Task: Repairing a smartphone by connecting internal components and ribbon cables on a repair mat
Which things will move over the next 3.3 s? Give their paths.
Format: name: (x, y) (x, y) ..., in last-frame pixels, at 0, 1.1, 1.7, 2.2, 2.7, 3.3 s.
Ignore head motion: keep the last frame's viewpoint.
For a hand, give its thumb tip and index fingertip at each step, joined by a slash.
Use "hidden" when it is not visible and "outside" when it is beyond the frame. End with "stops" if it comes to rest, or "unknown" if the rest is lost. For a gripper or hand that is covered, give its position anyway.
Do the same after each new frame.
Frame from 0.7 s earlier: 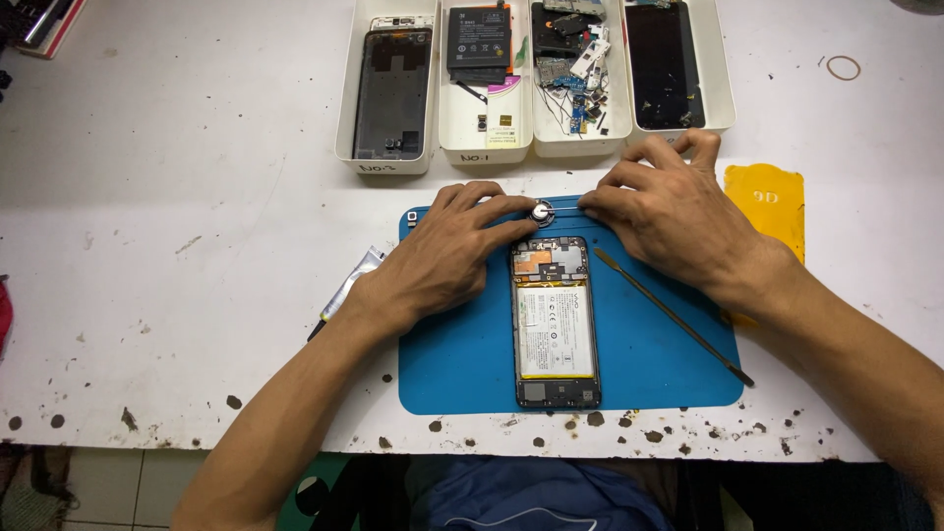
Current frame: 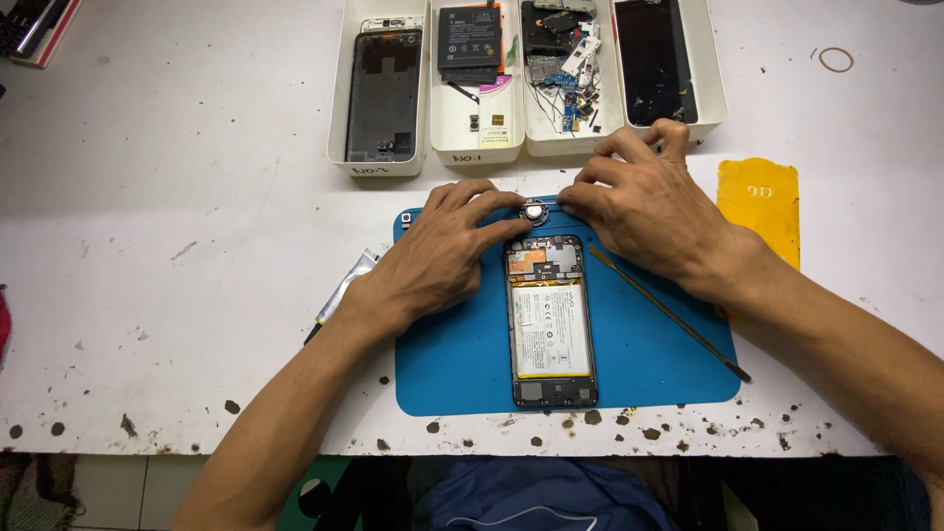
small precision screwdriver: (561, 204) (566, 209) (561, 215) (658, 218) (629, 199) (561, 205)
left hand: (454, 240)/(529, 227) (457, 240)/(528, 229) (455, 237)/(529, 228) (492, 255)/(532, 220) (480, 272)/(533, 244) (475, 284)/(532, 268)
right hand: (571, 201)/(573, 204) (579, 206)/(581, 209) (578, 213)/(575, 215) (673, 229)/(648, 193) (626, 223)/(620, 192) (559, 198)/(554, 188)

